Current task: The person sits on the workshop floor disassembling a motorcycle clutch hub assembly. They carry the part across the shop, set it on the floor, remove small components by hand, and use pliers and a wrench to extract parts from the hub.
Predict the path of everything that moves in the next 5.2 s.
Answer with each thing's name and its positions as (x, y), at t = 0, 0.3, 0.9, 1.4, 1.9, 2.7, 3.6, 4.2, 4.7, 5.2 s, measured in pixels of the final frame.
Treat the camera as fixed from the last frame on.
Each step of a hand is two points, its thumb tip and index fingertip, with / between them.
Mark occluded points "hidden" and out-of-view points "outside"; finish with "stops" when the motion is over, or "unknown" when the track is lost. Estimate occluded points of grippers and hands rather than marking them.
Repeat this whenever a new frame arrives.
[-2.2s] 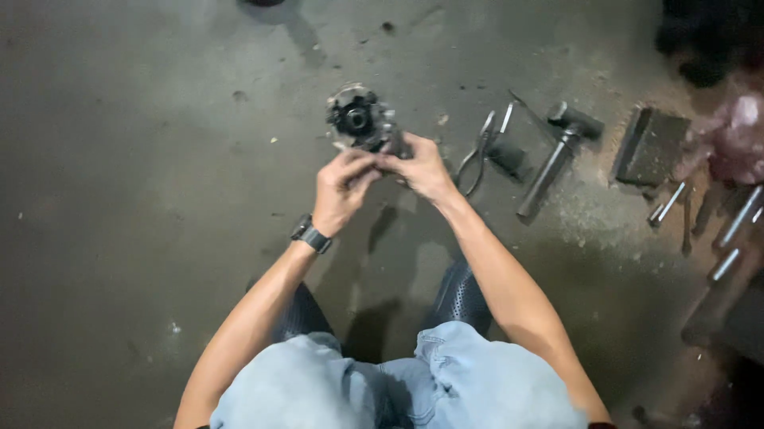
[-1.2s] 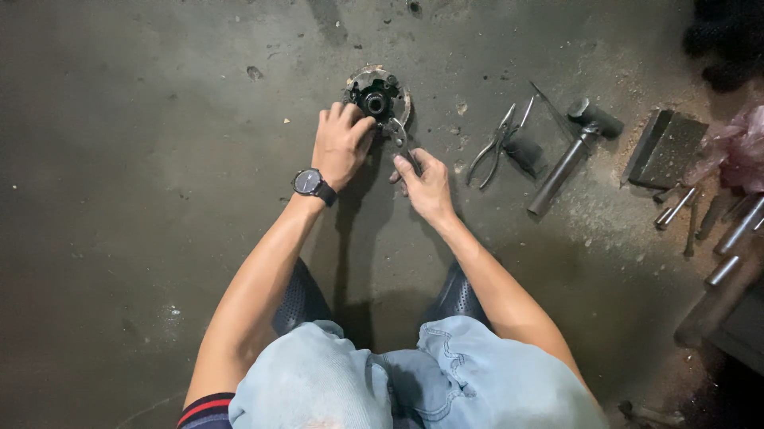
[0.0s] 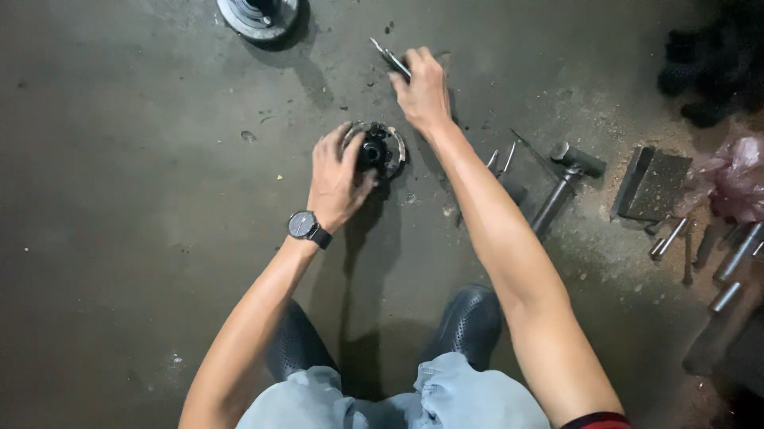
round metal clutch hub assembly: (374, 151) (370, 154) (374, 155) (374, 154) (373, 153) (384, 196) (383, 191) (382, 183) (383, 194) (378, 185)
slip-joint pliers: (396, 64) (406, 154) (421, 172) (410, 186) (395, 179) (429, 116) stops
thin metal hook rod: (531, 150) (531, 150) (531, 150) (531, 150) (531, 150) hidden (377, 199) hidden hidden (398, 182)
left hand: (373, 182)/(361, 133) (377, 185)/(383, 163) (373, 186)/(367, 178) (381, 178)/(378, 169) (376, 181)/(372, 173) (386, 226)/(365, 170) (364, 197)/(352, 175) (366, 192)/(354, 180) (366, 184)/(356, 171) (383, 219)/(346, 185)
right hand: (395, 75)/(404, 65) (407, 159)/(404, 170) (419, 181)/(415, 191) (404, 188)/(405, 201) (393, 188)/(401, 193) (435, 169)/(438, 158) (384, 210)/(384, 209) (374, 203)/(377, 198) (370, 166)/(373, 163) (412, 186)/(417, 178)

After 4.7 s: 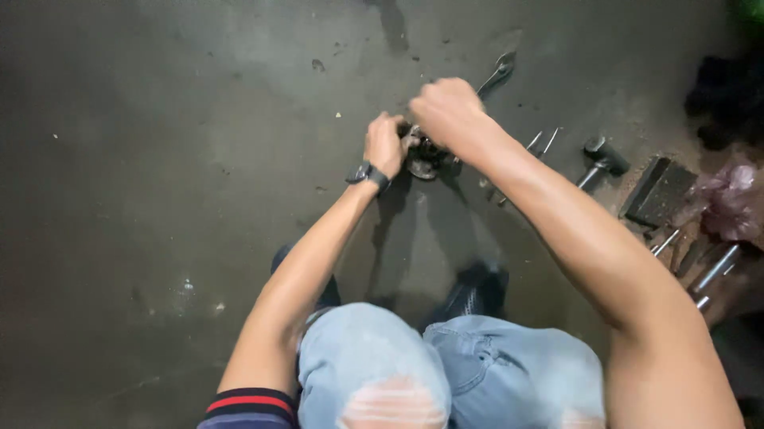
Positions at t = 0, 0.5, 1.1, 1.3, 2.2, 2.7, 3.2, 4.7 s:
round metal clutch hub assembly: (427, 153) (432, 139) (435, 140) (436, 139) (435, 141) (437, 140) (425, 141) (436, 150)
thin metal hook rod: hidden (453, 138) (431, 146) (424, 147) (429, 144) (427, 149) hidden (432, 151)
left hand: (413, 139)/(405, 125) (429, 173)/(401, 132) (415, 150)/(404, 116) (416, 142)/(410, 118) (418, 144)/(411, 121) (416, 142)/(408, 123) (412, 128)/(410, 119) (418, 153)/(414, 121)
right hand: (430, 117)/(433, 115) (465, 144)/(469, 138) (443, 152)/(442, 149) (431, 155)/(431, 151) (441, 152)/(445, 149) (435, 160)/(434, 157) (431, 144)/(428, 143) (444, 160)/(445, 155)

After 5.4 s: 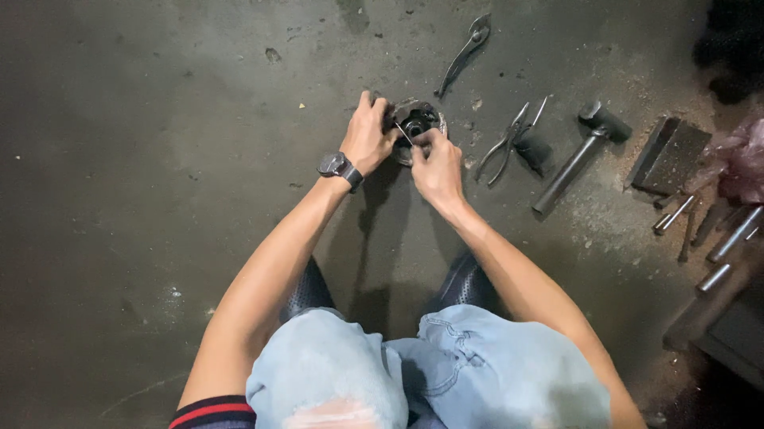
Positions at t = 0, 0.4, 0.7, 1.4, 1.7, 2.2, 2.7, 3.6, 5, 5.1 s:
slip-joint pliers: (466, 52) (466, 52) (466, 52) (466, 52) (466, 52) (466, 52) (466, 52) (466, 52) (452, 62) (454, 18)
thin metal hook rod: (407, 136) (410, 108) (412, 88) (417, 37) (415, 64) (413, 107) (410, 146) (400, 146) (557, 71) (557, 71)
left hand: (395, 131)/(383, 111) (392, 118)/(383, 101) (395, 112)/(389, 105) (397, 121)/(388, 103) (401, 130)/(389, 110) (406, 148)/(395, 98) (399, 147)/(388, 108) (388, 140)/(379, 123) (397, 173)/(404, 102) (382, 165)/(380, 92)
right hand: (416, 149)/(415, 144) (413, 128)/(414, 123) (392, 113)/(399, 110) (393, 101)/(386, 89) (435, 121)/(435, 115) (433, 125)/(444, 123) (418, 160)/(419, 157) (405, 159)/(406, 160) (470, 49)/(462, 30) (471, 36)/(472, 21)

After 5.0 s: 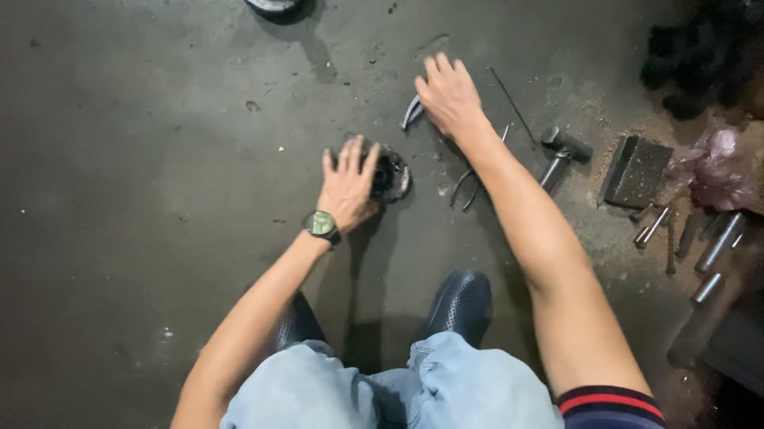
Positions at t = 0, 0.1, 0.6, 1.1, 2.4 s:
round metal clutch hub assembly: (384, 174) (375, 166) (385, 167) (385, 167) (379, 151)
slip-joint pliers: (418, 105) (416, 67) (428, 169) (408, 184) (420, 156)
left hand: (375, 208)/(374, 144) (359, 201)/(351, 136) (391, 197)/(369, 138) (391, 198)/(372, 137) (386, 171)/(359, 119)
right hand: (432, 93)/(423, 77) (433, 81)/(432, 69) (424, 162)/(420, 156) (409, 180)/(408, 181) (426, 148)/(420, 149)

